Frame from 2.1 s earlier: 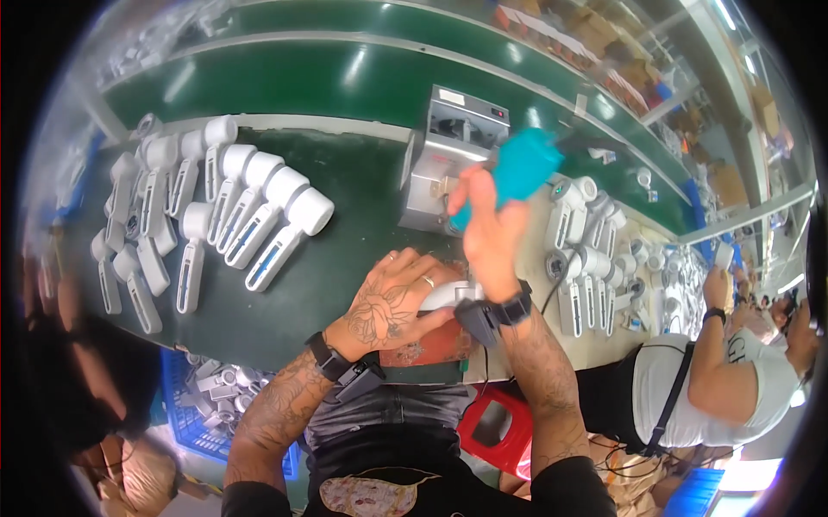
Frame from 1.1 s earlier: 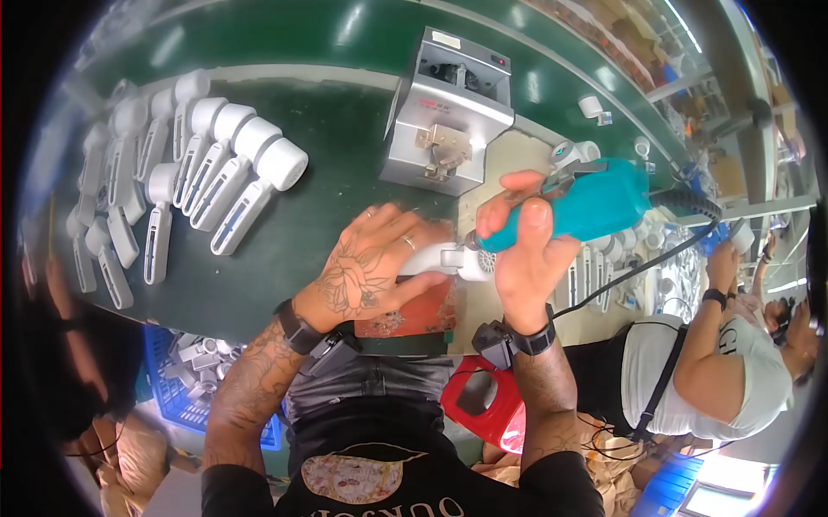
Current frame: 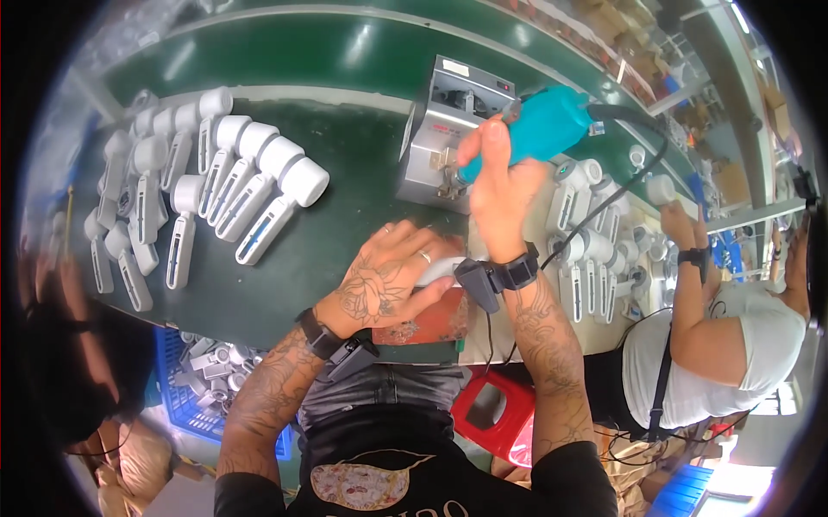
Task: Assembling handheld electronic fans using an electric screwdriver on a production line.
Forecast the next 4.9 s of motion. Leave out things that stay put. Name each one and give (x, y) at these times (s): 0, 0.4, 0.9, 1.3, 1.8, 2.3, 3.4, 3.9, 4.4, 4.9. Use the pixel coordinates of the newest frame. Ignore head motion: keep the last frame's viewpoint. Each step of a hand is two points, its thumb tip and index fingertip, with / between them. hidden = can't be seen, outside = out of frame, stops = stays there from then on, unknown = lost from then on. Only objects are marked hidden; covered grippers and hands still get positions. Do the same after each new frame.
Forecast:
teal electric screwdriver: (533, 133) (585, 240) (558, 246) (558, 278) (583, 347) (564, 330) (603, 333) (589, 351) (603, 359) (591, 335)
white handheld fan: (440, 270) (452, 269) (445, 266) (452, 281) (423, 276) (174, 220) (91, 198) stops
white handheld fan: hidden hidden hidden (533, 198) (533, 198) (533, 198) (533, 198) (533, 198) (536, 197) (513, 249)
left hand: (440, 282)/(451, 248) (441, 277)/(455, 244) (437, 276)/(449, 241) (438, 296)/(453, 265) (407, 300)/(404, 264) (178, 250)/(160, 230) (179, 501)/(192, 469) outside (550, 238)/(545, 205) (493, 268)/(523, 234)
right hand: (495, 119)/(479, 128) (553, 235)/(519, 212) (511, 251)/(497, 234) (531, 284)/(515, 265) (567, 359)/(545, 321) (544, 335)/(531, 299) (546, 355)/(536, 306) (562, 362)/(554, 310) (575, 369)/(566, 323) (560, 340)/(548, 302)

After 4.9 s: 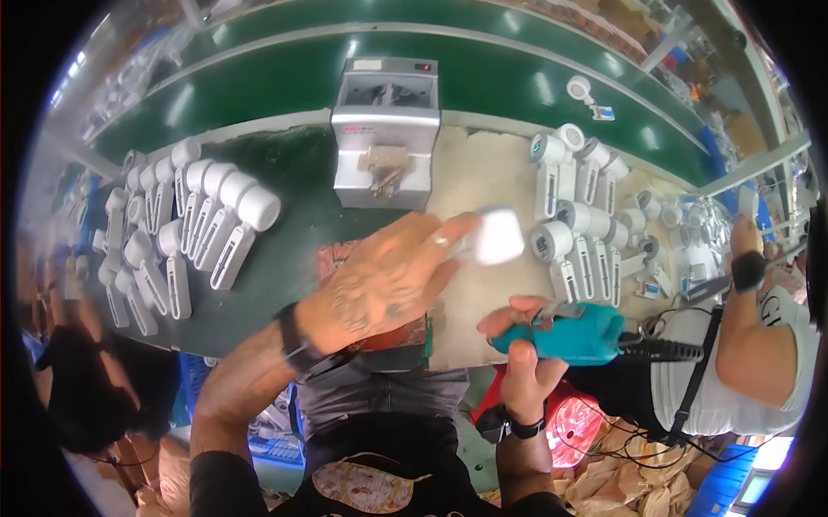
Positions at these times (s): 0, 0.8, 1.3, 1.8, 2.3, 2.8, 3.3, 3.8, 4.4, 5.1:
teal electric screwdriver: (567, 335) (483, 132) (418, 114) (480, 200) (471, 191) (429, 92) (495, 195) (480, 236) (570, 377) (550, 388)
white handheld fan: (474, 240) (418, 283) (403, 275) (410, 277) (408, 276) (393, 278) (411, 276) (403, 278) (405, 326) (153, 217)
left hand: (447, 265)/(471, 223) (405, 292)/(405, 260) (403, 296)/(403, 251) (405, 295)/(402, 255) (408, 292)/(400, 255) (396, 284)/(401, 253) (394, 282)/(399, 249) (395, 285)/(403, 253) (379, 330)/(377, 302) (370, 237)/(365, 200)
right hand: (515, 345)/(515, 297) (458, 123)/(426, 120) (384, 118)/(379, 129) (436, 203)/(430, 187) (424, 202)/(418, 206) (387, 90)/(380, 107) (447, 184)/(432, 179) (432, 247)/(429, 233) (588, 382)/(536, 333) (506, 428)/(484, 355)

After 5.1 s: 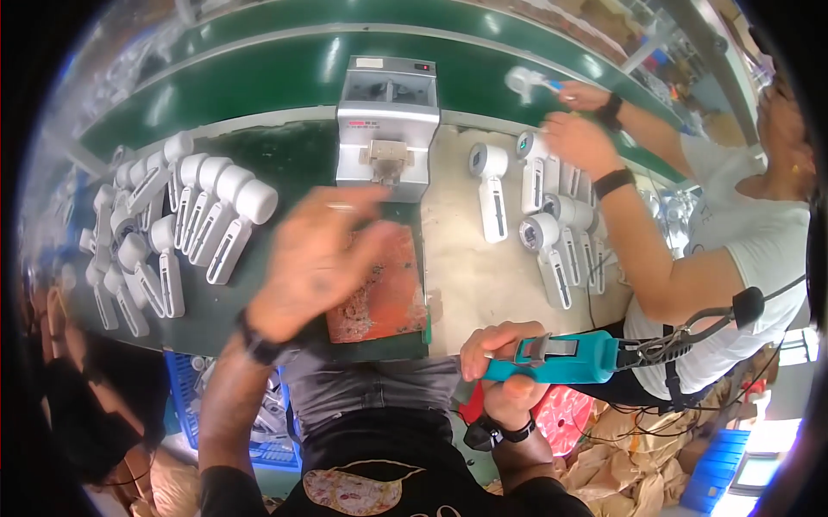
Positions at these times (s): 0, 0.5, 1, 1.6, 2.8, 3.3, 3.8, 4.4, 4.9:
teal electric screwdriver: (554, 359) (552, 368) (532, 283) (503, 254) (520, 196) (430, 96) (490, 180) (479, 210) (439, 95)
white handheld fan: (490, 189) (495, 184) (420, 281) (403, 291) (414, 280) (397, 270) (410, 269) (408, 275) (398, 271)
left hand: (374, 229)/(369, 194) (500, 210)/(483, 186) (409, 297)/(414, 277) (408, 309)/(409, 275) (406, 293)/(405, 268) (409, 290)/(402, 252) (405, 286)/(405, 249) (411, 292)/(407, 253) (402, 283)/(401, 246)
right hand: (519, 399)/(489, 335) (517, 400)/(487, 345) (500, 298)/(482, 265) (501, 273)/(447, 221) (497, 189)/(444, 155) (389, 96)/(381, 108) (448, 182)/(432, 174) (439, 215)/(433, 219) (402, 96)/(394, 105)

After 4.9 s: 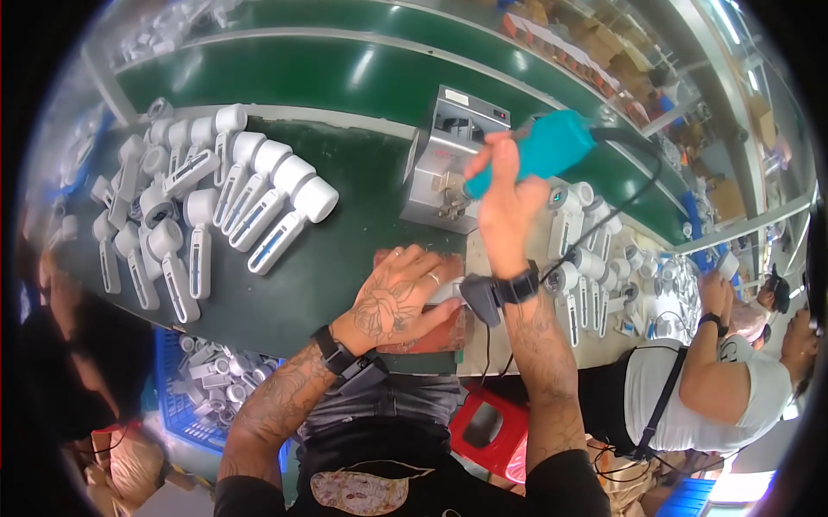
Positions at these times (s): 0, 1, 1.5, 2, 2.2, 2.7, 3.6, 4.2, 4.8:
teal electric screwdriver: (536, 153) (559, 267) (552, 266) (599, 384) (586, 380) (585, 394) (571, 181) (568, 218) (550, 234)
white handheld fan: (448, 292) (457, 293) (450, 289) (364, 202) (341, 174) (366, 168) stops
white handheld fan: hidden hidden hidden (557, 248) (557, 248) (548, 235) (464, 292) (463, 284) (461, 286)
left hand: (452, 303)/(457, 270) (451, 303)/(459, 272) (453, 300)/(457, 272) (362, 240)/(357, 209) (363, 202)/(366, 169) (555, 248)/(534, 221) (458, 306)/(459, 272) (456, 304)/(459, 265) (454, 303)/(458, 265)
right hand: (508, 145)/(491, 147) (532, 271)/(506, 252) (520, 267)/(501, 266) (603, 396)/(561, 358) (572, 403)/(539, 359) (565, 416)/(541, 369) (554, 173)/(516, 162) (542, 212)/(512, 200) (523, 233)/(500, 232)

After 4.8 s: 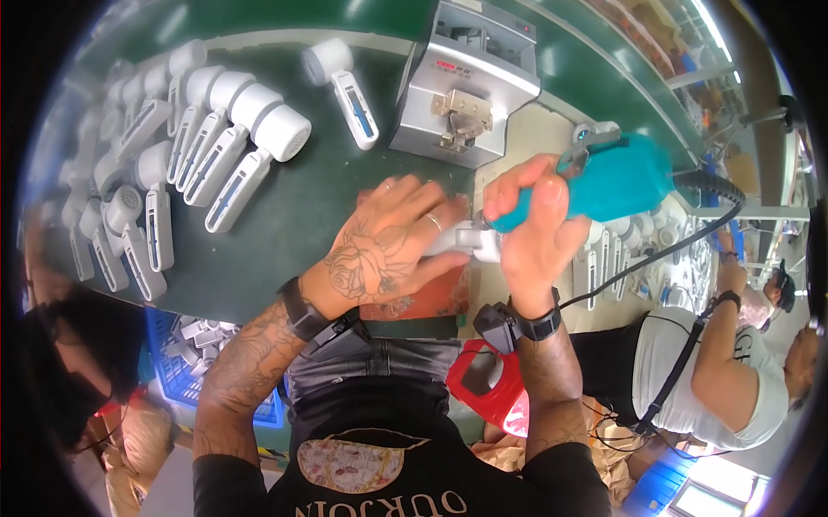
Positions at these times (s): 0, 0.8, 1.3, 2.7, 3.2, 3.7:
teal electric screwdriver: (589, 185) (564, 81) (609, 231) (612, 354) (601, 393) (615, 369)
white handheld fan: (463, 240) (447, 243) (460, 238) (49, 163) hidden hidden
white handheld fan: (592, 259) (592, 259) (592, 259) (592, 259) (592, 259) (561, 242)
left hand: (454, 258)/(460, 210) (446, 250)/(459, 214) (442, 248)/(458, 206) (53, 188)/(51, 173) (581, 269)/(588, 246) (566, 257)/(555, 216)
right hand: (554, 179)/(518, 172) (525, 61)/(493, 70) (578, 241)/(536, 192) (596, 361)/(566, 325) (574, 421)/(557, 356) (593, 396)/(568, 332)

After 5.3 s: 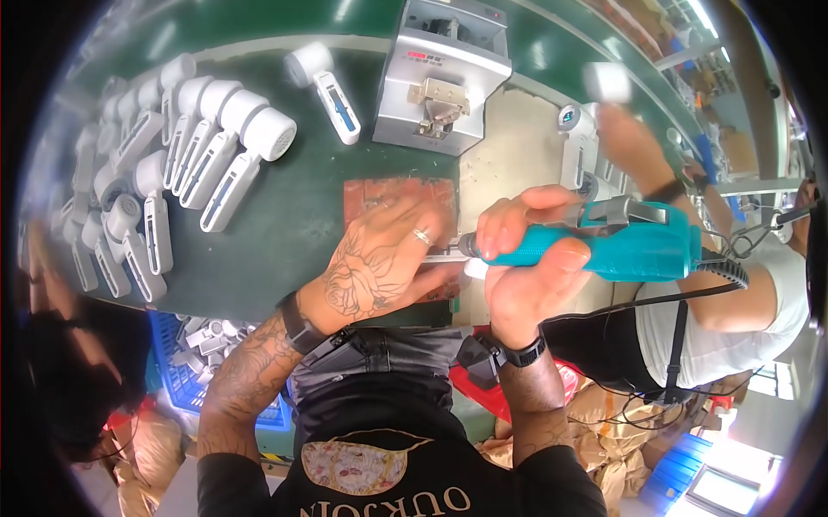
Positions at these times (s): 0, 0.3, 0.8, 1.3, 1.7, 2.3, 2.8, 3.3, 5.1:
teal electric screwdriver: (598, 244) (598, 246) (599, 242) (610, 196) (535, 37) (580, 142) (566, 157) (569, 126) (654, 231)
white handheld fan: (453, 255) (453, 255) (455, 251) (460, 248) (435, 232) (451, 228) (447, 230) (451, 226) (452, 238)
left hand: (440, 264)/(436, 236) (445, 273)/(437, 243) (446, 267)/(438, 238) (445, 264)/(452, 228) (446, 248)/(446, 207) (438, 245)/(448, 205) (442, 248)/(447, 203) (444, 247)/(444, 206) (419, 264)/(438, 221)
right hand: (588, 262)/(527, 188) (586, 262)/(524, 189) (570, 260)/(514, 179) (597, 199)/(527, 135) (500, 23)/(466, 30) (540, 134)/(499, 123) (522, 156)/(490, 147) (521, 114)/(490, 118) (658, 256)/(614, 208)

